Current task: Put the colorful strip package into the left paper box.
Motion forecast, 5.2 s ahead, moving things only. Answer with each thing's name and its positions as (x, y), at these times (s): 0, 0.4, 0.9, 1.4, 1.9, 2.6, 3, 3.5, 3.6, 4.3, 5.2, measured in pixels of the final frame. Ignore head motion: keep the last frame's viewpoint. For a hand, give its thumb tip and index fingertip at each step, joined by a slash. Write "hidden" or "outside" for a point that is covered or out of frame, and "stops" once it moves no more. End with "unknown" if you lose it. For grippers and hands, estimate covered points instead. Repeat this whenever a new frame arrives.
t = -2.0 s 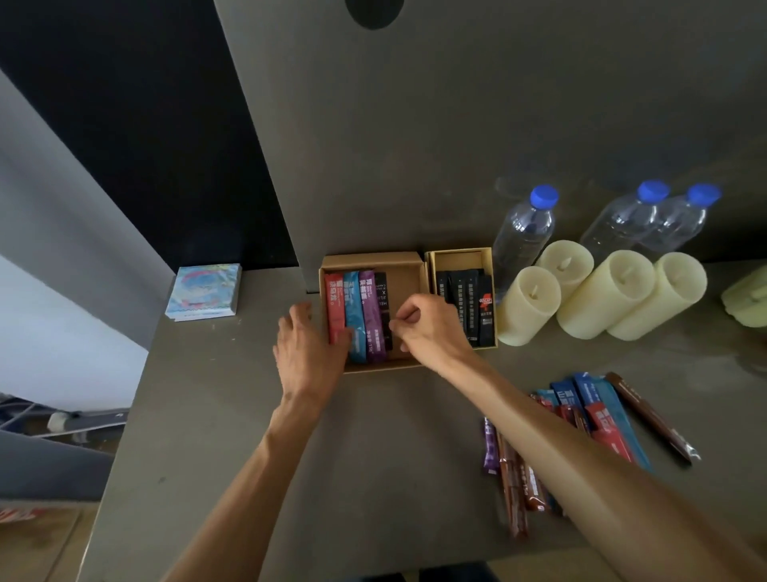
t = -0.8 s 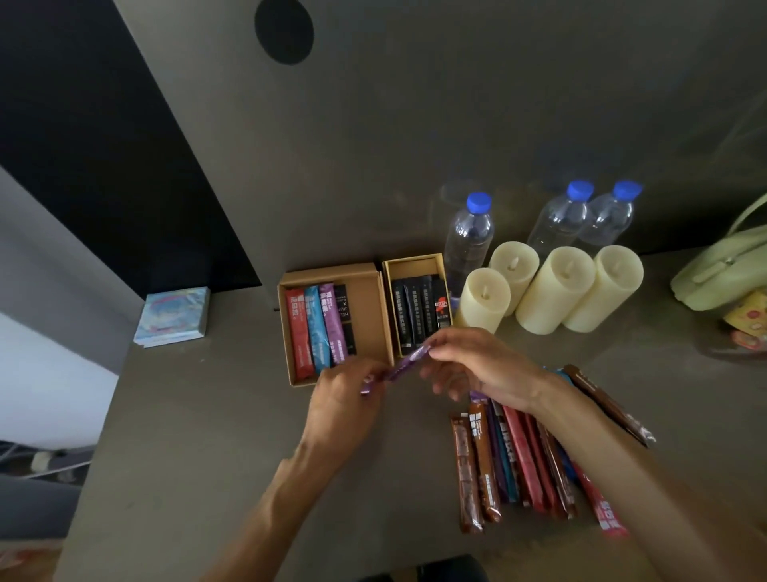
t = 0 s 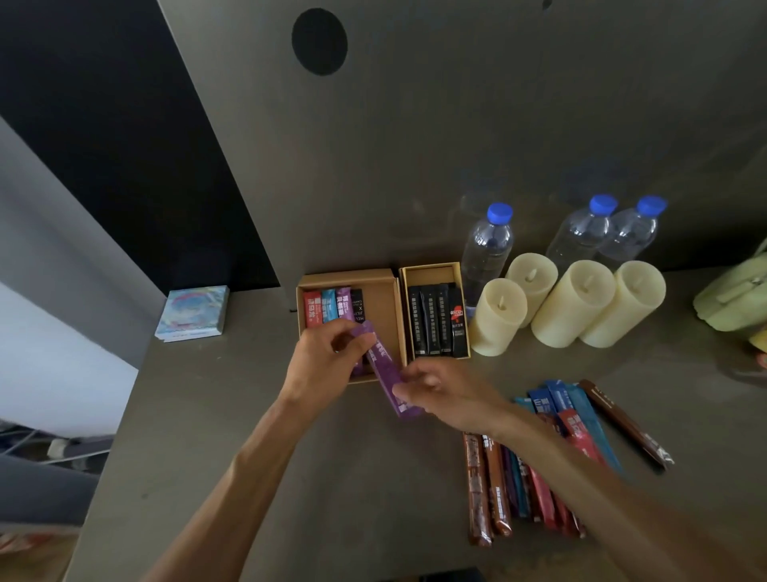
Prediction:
purple strip package: (386, 370) (382, 361) (371, 333) (359, 325) (361, 325) stops
brown strip package: (476, 488) (476, 488) (476, 488) (476, 488) (476, 488) (476, 488) (476, 488) (418, 372) (413, 358) (387, 336) (368, 321)
left hand: (370, 336)/(369, 336) (372, 326)/(370, 323) (343, 331)/(345, 316) (343, 364)/(355, 320) (344, 367)/(354, 317) (463, 436)/(454, 424) (458, 425)/(465, 433) (379, 365)/(383, 366) (373, 366)/(368, 362) (383, 362)/(387, 376) (371, 349)/(358, 296)
right hand: (394, 388)/(394, 387) (380, 365)/(382, 372) (373, 336)/(372, 341) (363, 335)/(374, 315) (364, 332)/(373, 321) (483, 380)/(477, 384) (497, 404)/(497, 413) (452, 368)/(444, 366) (451, 354)/(445, 339) (402, 324)/(398, 320) (384, 298)/(387, 309)

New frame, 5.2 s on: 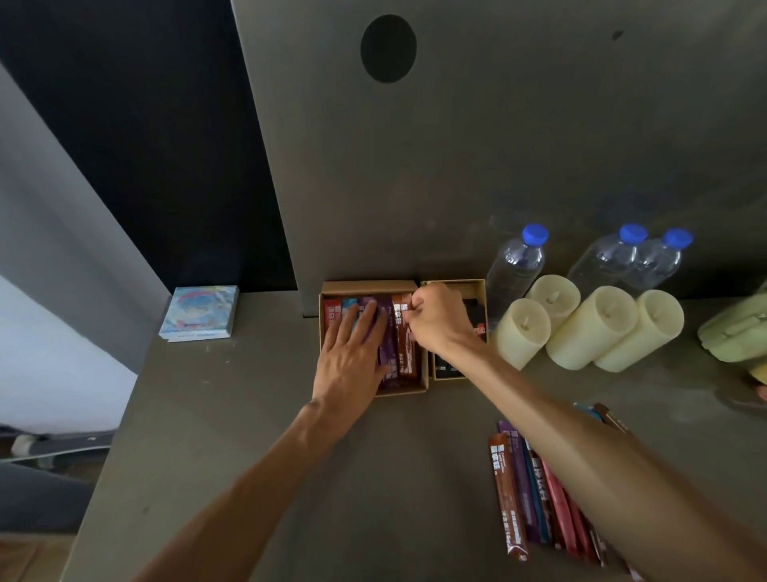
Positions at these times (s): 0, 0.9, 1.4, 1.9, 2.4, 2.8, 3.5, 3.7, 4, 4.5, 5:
purple strip package: (388, 344) (388, 344) (388, 344) (378, 352) (381, 316) (395, 341) (381, 340) (381, 341) (386, 336) stops
brown strip package: (507, 496) (507, 496) (507, 496) (507, 496) (507, 496) (507, 496) (507, 496) (507, 496) (507, 496) (507, 496) (517, 465)
left hand: (391, 362)/(382, 307) (388, 351)/(386, 297) (389, 352)/(388, 298) (365, 318)/(367, 309) (342, 354)/(345, 352) (363, 361)/(367, 328) (358, 376)/(367, 328) (356, 383)/(366, 333) (365, 377)/(382, 330) (493, 450)/(496, 441) (491, 407)/(497, 414)
right hand: (408, 311)/(412, 323) (400, 345)/(405, 327) (407, 357)/(412, 339) (413, 343)/(406, 324) (398, 313)/(390, 314) (404, 332)/(400, 336) (387, 329)/(388, 333) (390, 329)/(390, 331) (414, 340)/(410, 337) (526, 433)/(521, 437) (515, 449)/(517, 455)

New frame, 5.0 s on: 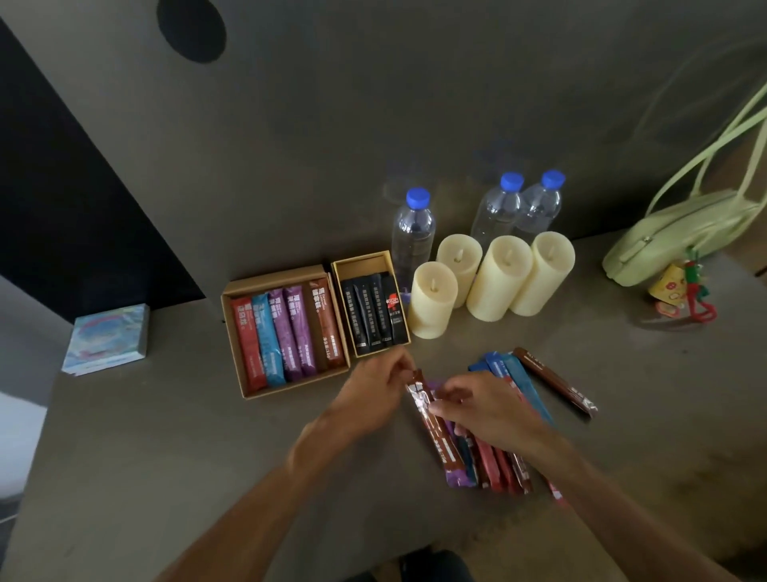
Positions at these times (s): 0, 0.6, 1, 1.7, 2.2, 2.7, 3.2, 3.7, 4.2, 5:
brown strip package: (433, 420) (339, 366) (318, 326) (307, 317) (313, 321) stops
purple strip package: (455, 470) (455, 470) (455, 470) (455, 470) (455, 470) (455, 470) (423, 400) (341, 364) (263, 338) (247, 338)
left hand: (407, 371)/(411, 377) (330, 329)/(329, 327) (299, 358)/(287, 305) (303, 358)/(293, 305) (300, 360)/(296, 318) (456, 420)/(436, 428) (422, 402)/(410, 405) (344, 388)/(347, 400) (264, 374)/(267, 379) (257, 368)/(245, 352)
right hand: (430, 406)/(435, 411) (347, 373)/(353, 382) (316, 327)/(325, 331) (301, 331)/(314, 313) (351, 339)/(357, 343) (462, 377)/(459, 384) (425, 354)/(428, 352) (339, 342)/(340, 339) (270, 348)/(272, 346) (252, 340)/(263, 345)

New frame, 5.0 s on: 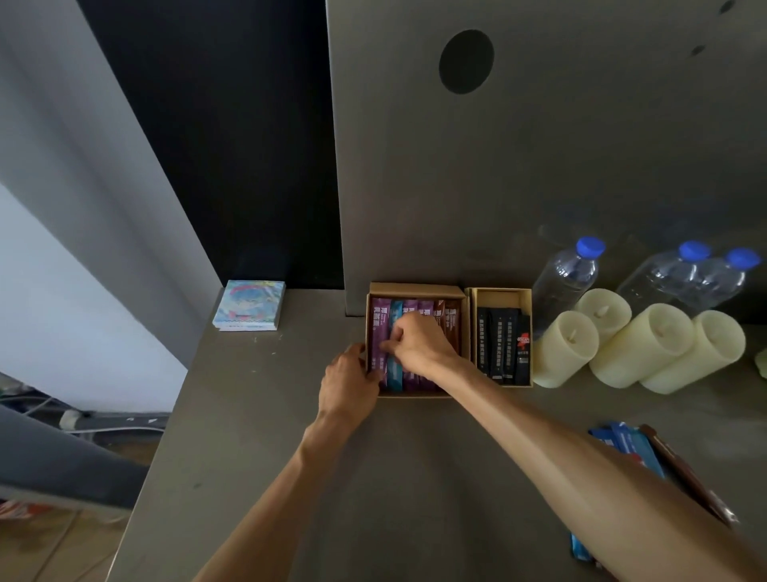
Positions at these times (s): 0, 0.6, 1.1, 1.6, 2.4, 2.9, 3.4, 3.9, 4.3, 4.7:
bunch of colorful strip packages: (632, 462) (632, 462) (632, 462) (660, 517) (560, 500) (412, 465) stops
red strip package: hidden hidden hidden hidden (618, 477) (436, 447) (476, 460) (494, 405) (491, 372) (475, 354)
brown strip package: hidden hidden hidden hidden (556, 493) (417, 462) (423, 451) stops
left hand: (380, 370)/(371, 351) (382, 377)/(382, 320) (573, 493)/(565, 495) (592, 490)/(577, 468) (546, 497)/(545, 452) (409, 469)/(395, 444) (412, 458)/(402, 444) (430, 387)/(430, 392) (452, 405)/(449, 395) (453, 373)/(454, 387)
right hand: (381, 342)/(390, 349) (541, 396)/(547, 403) (589, 456)/(591, 442) (589, 435)/(589, 426) (582, 482)/(579, 442) (421, 448)/(423, 424) (478, 476)/(480, 450) (498, 410)/(496, 398) (489, 351)/(486, 344) (462, 329)/(460, 330)

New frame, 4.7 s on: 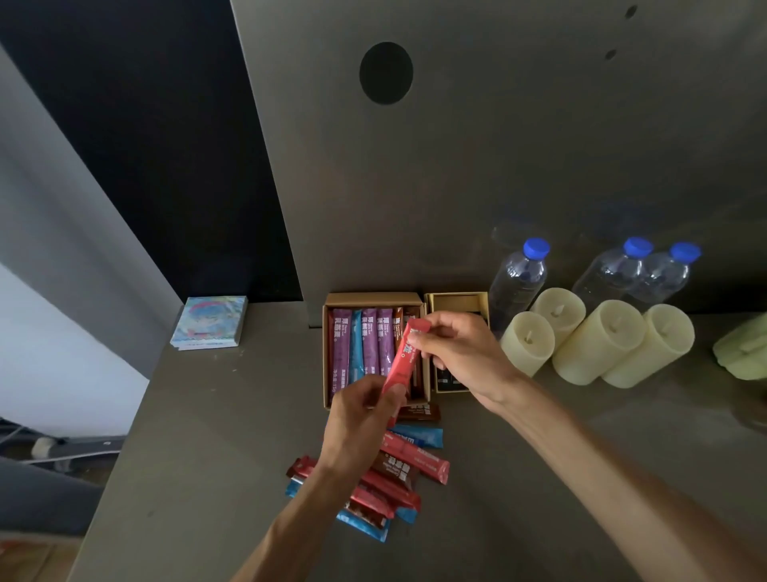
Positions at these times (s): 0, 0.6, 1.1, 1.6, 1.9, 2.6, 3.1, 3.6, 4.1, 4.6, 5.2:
red strip package: (403, 366) (358, 354) (332, 355) (338, 360) stops
red strip package: (409, 455) (409, 455) (409, 455) (409, 455) (398, 452) (408, 432) (390, 412) (379, 356) (369, 354) stops
brown strip package: (392, 467) (392, 467) (392, 467) (392, 467) (392, 467) (392, 467) (392, 467) (392, 467) (392, 467) (392, 467) (364, 454)
left hand: (402, 382)/(405, 396) (347, 381)/(344, 345) (333, 383)/(333, 345) (333, 395)/(336, 374) (367, 420)/(363, 412) (392, 397)/(389, 410) (381, 372)/(381, 383) (351, 398)/(365, 362) (343, 400)/(357, 354) (347, 406)/(376, 366) (330, 436)/(324, 440)
right hand: (412, 337)/(411, 338) (372, 325)/(381, 328) (357, 343)/(360, 344) (362, 358)/(367, 358) (401, 439)/(405, 437) (410, 440)/(409, 434) (393, 428)/(394, 429) (391, 374)/(385, 379) (377, 359)/(379, 366) (373, 358)/(380, 369) (388, 468)/(402, 465)

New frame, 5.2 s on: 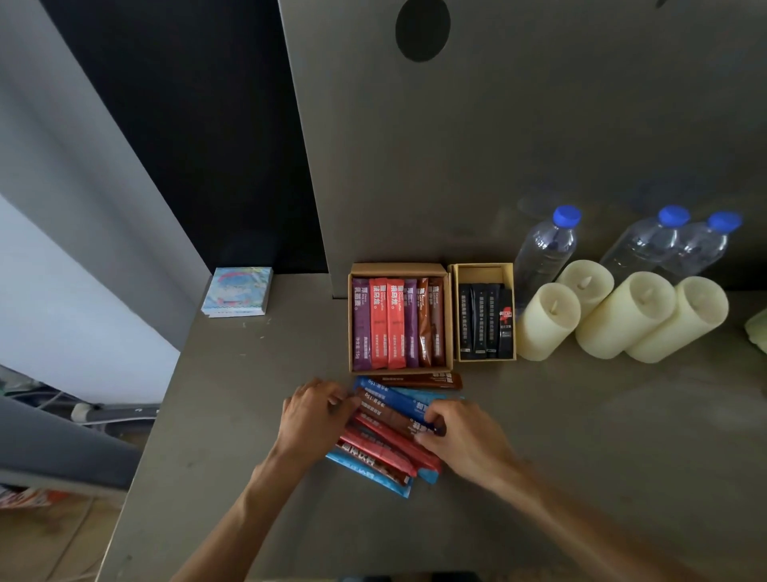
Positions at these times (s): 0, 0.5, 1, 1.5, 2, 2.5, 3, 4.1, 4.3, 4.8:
brown strip package: (388, 416) (407, 377) (424, 334) (423, 343) (415, 321) stops
light blue strip package: (419, 395) (419, 395) (419, 395) (419, 395) (419, 395) (419, 395) (419, 395) (419, 395) (429, 403) (446, 395)
left hand: (355, 400)/(350, 404) (371, 390)/(365, 402) (416, 372)/(418, 379) (416, 356)/(423, 360) (390, 358)/(396, 312) (390, 356)/(394, 313) (376, 365)/(387, 334) (374, 412)/(382, 395) (375, 411)/(387, 397) (411, 394)/(418, 384)
right hand: (412, 430)/(425, 428) (452, 368)/(453, 367) (427, 325)/(425, 315) (426, 347)/(425, 346) (421, 316)/(422, 324) (413, 313)/(419, 319) (426, 329)/(432, 333) (471, 402)/(477, 402) (450, 417)/(452, 397) (480, 376)/(477, 394)

